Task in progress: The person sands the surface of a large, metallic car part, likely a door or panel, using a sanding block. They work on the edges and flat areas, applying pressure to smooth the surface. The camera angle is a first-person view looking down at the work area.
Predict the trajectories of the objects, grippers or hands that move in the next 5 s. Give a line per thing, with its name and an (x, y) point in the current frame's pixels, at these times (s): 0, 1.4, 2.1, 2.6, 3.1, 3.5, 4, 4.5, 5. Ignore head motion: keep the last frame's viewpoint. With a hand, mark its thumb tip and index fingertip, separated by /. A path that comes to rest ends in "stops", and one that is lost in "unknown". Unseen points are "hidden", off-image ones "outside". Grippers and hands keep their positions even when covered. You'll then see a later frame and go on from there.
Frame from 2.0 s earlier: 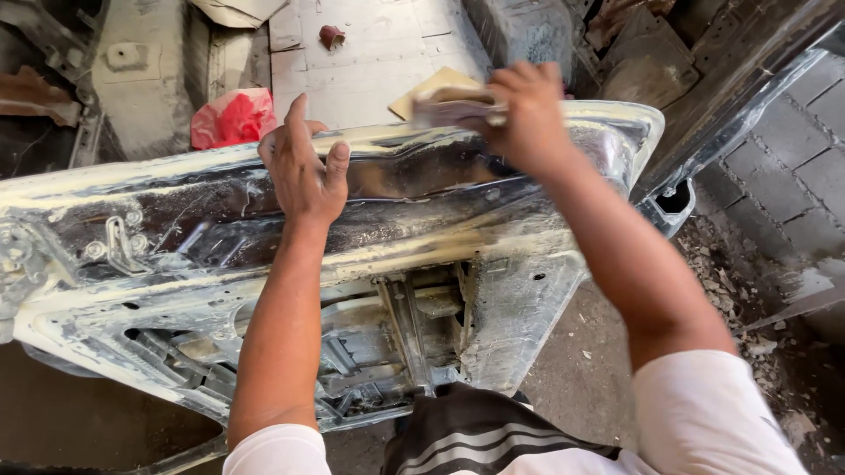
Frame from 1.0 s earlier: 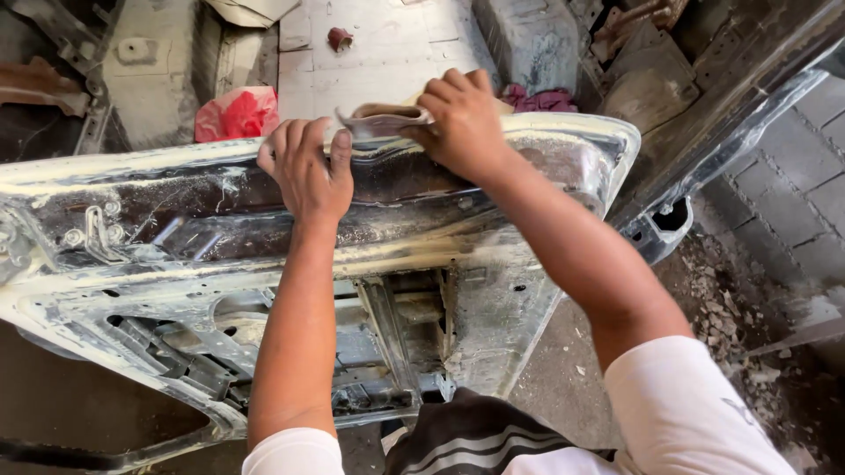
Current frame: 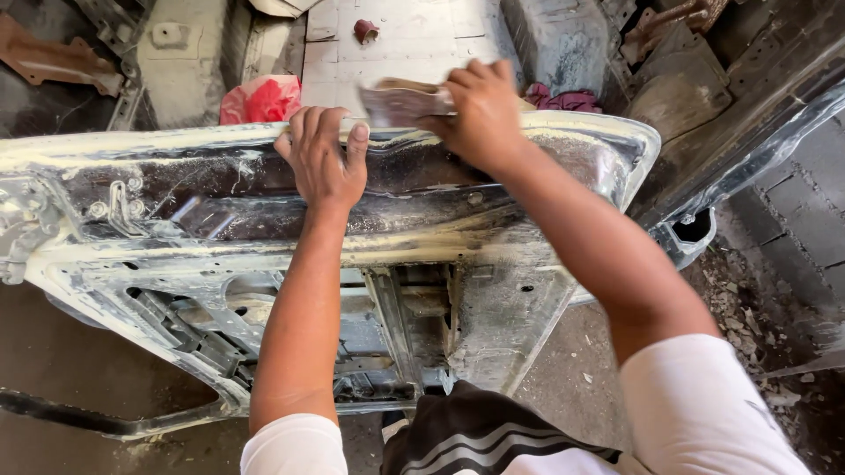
folded reddish sandpaper: (405, 104) (527, 81) (621, 35) (572, 138) (590, 148) (451, 140) (523, 138) (454, 166) (399, 101)
left hand: (365, 125)/(346, 117) (361, 124)/(343, 115) (364, 124)/(343, 116) (385, 126)/(355, 113) (421, 138)/(408, 98) (409, 136)/(402, 92) (417, 133)/(404, 93) (463, 176)/(466, 153) (409, 107)/(401, 99)
right hand: (422, 125)/(446, 101) (526, 123)/(545, 94) (615, 60)/(621, 35) (595, 129)/(590, 112) (612, 144)/(605, 111) (472, 138)/(471, 111) (550, 138)/(552, 116) (493, 175)/(485, 156) (421, 190)/(429, 139)

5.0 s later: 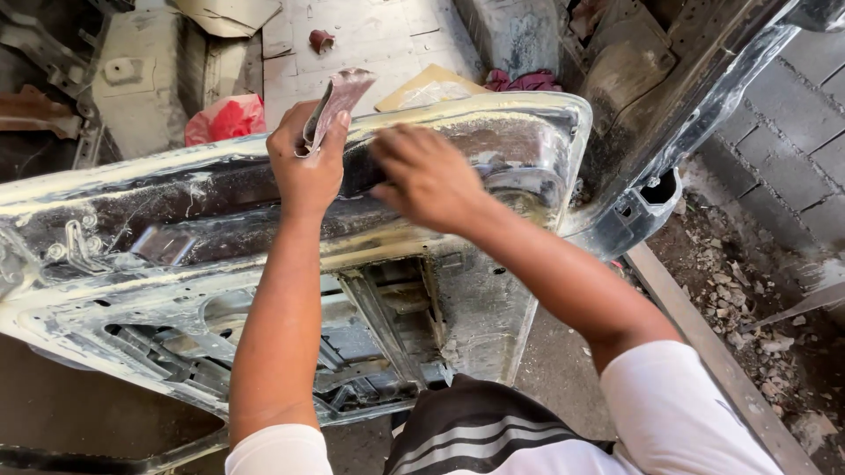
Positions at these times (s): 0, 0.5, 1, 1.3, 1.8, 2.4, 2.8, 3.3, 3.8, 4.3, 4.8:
folded reddish sandpaper: (333, 110) (334, 102) (378, 89) (415, 95) (415, 88) (406, 85) (429, 86) (484, 86) (494, 81) (553, 100) (551, 110)
left hand: (343, 114)/(335, 107) (341, 109)/(335, 108) (385, 97)/(378, 98) (415, 102)/(413, 100) (417, 95)/(410, 92) (408, 91)/(402, 90) (433, 95)/(425, 91) (479, 96)/(474, 89) (487, 105)/(480, 77) (544, 105)/(529, 104) (537, 96)/(519, 107)
right hand: (374, 192)/(374, 140) (344, 203)/(346, 140) (456, 170)/(487, 99) (532, 151)/(570, 96) (555, 133)/(533, 96) (384, 203)/(392, 137) (497, 181)/(521, 119) (633, 137)/(652, 94) (531, 140)/(557, 99) (553, 134)/(568, 104) (572, 120)/(578, 111)

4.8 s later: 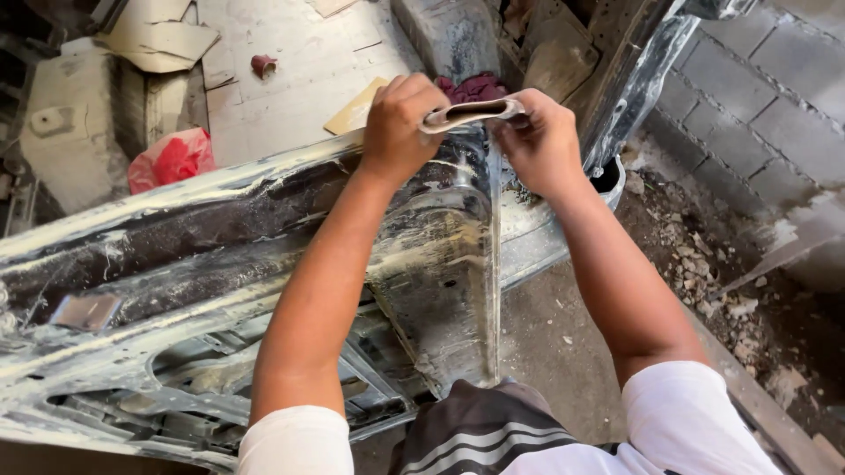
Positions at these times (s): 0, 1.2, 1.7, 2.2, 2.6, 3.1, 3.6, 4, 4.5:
folded reddish sandpaper: (473, 115) (478, 156) (482, 162) (484, 164) (472, 163) (495, 120) (499, 133) (481, 132) (506, 137)
left hand: (458, 103)/(442, 115) (473, 151)/(483, 130) (465, 152)/(481, 132) (472, 144)/(485, 130) (457, 150)/(472, 134) (499, 120)/(503, 108) (496, 124)/(490, 119) (485, 120)/(472, 115) (497, 126)/(492, 123)
right hand: (494, 122)/(498, 114) (511, 151)/(506, 121) (510, 148)/(501, 121) (516, 148)/(507, 123) (507, 145)/(501, 122) (522, 132)/(522, 112) (486, 150)/(493, 133) stops

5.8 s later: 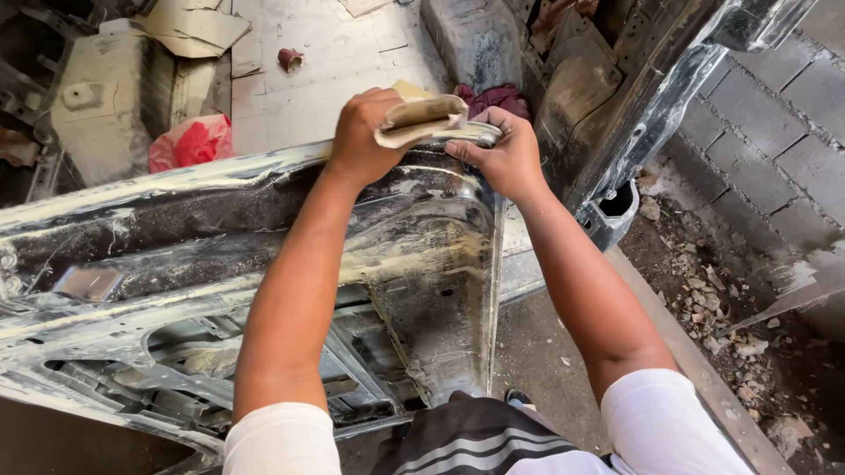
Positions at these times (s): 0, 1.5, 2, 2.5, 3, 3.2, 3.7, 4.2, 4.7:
folded reddish sandpaper: (422, 120) (460, 156) (473, 74) (486, 82) (507, 88) (495, 80) (458, 83) (427, 75) (365, 87)
left hand: (431, 131)/(422, 119) (442, 127)/(425, 139) (477, 121)/(449, 101) (475, 127)/(450, 96) (493, 131)/(468, 94) (488, 127)/(462, 94) (451, 125)/(437, 104) (429, 123)/(414, 104) (373, 135)/(364, 111)
right hand: (450, 145)/(464, 135) (470, 146)/(471, 141) (457, 146)/(465, 138) (458, 148)/(465, 124) (463, 152)/(468, 125) (459, 150)/(462, 129) stops

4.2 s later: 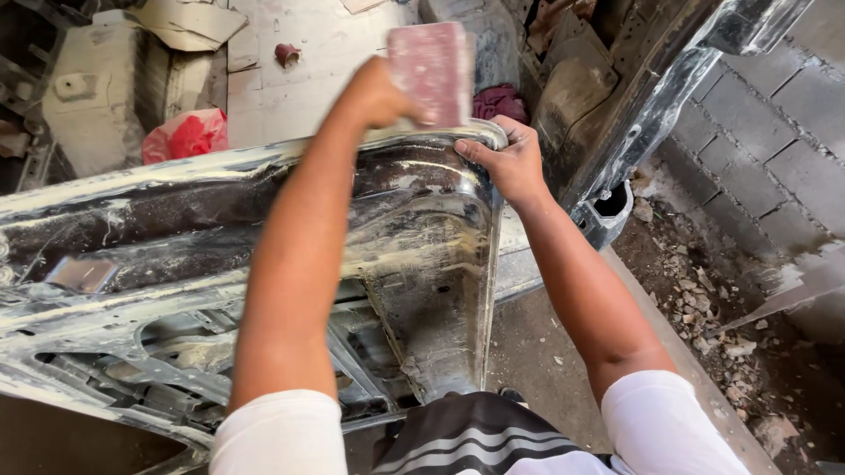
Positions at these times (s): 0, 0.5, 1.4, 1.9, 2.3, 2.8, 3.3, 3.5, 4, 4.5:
folded reddish sandpaper: (429, 74) (366, 84) (349, 127) (405, 116) (412, 109) (390, 106) (416, 100) (422, 103) (404, 106) (447, 111)
left hand: (429, 122)/(415, 103) (373, 133)/(364, 108) (346, 142)/(321, 142) (388, 135)/(375, 139) (402, 134)/(385, 131) (394, 137)/(380, 120) (413, 130)/(394, 118) (410, 135)/(386, 131) (402, 137)/(383, 122) (424, 135)/(407, 119)
right hand: (459, 145)/(468, 139) (460, 145)/(470, 141) (422, 156)/(440, 118) (413, 151)/(433, 110) (419, 154)/(439, 121) (420, 158)/(453, 97) (420, 155)/(460, 100) (421, 157)/(456, 93) (419, 158)/(454, 87) (423, 157)/(458, 101)

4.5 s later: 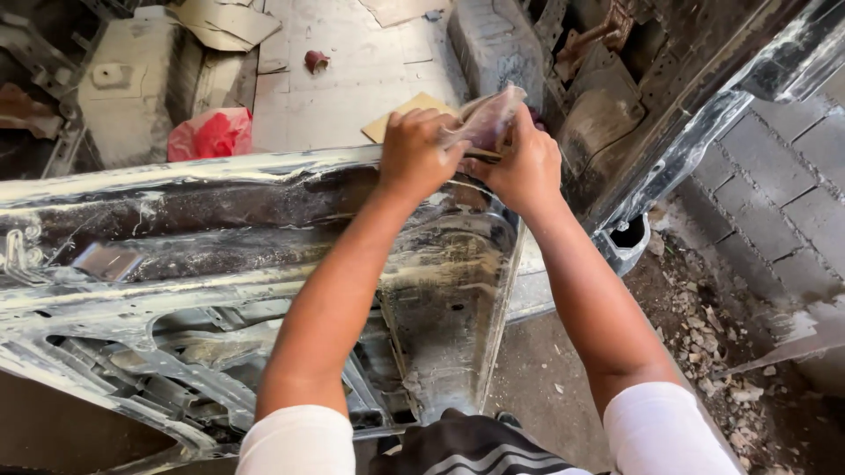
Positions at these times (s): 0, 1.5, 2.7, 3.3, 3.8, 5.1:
folded reddish sandpaper: (486, 121) (450, 111) (525, 126) (531, 130) (429, 113) (464, 189)
left hand: (461, 142)/(446, 125) (445, 142)/(426, 131) (502, 143)/(486, 135) (507, 147)/(496, 131) (435, 145)/(419, 134) (442, 202)/(455, 163)
right hand: (459, 164)/(499, 112) (455, 164)/(502, 95) (484, 162)/(511, 126) (487, 164)/(513, 126) (476, 162)/(506, 132) (490, 180)/(488, 173)

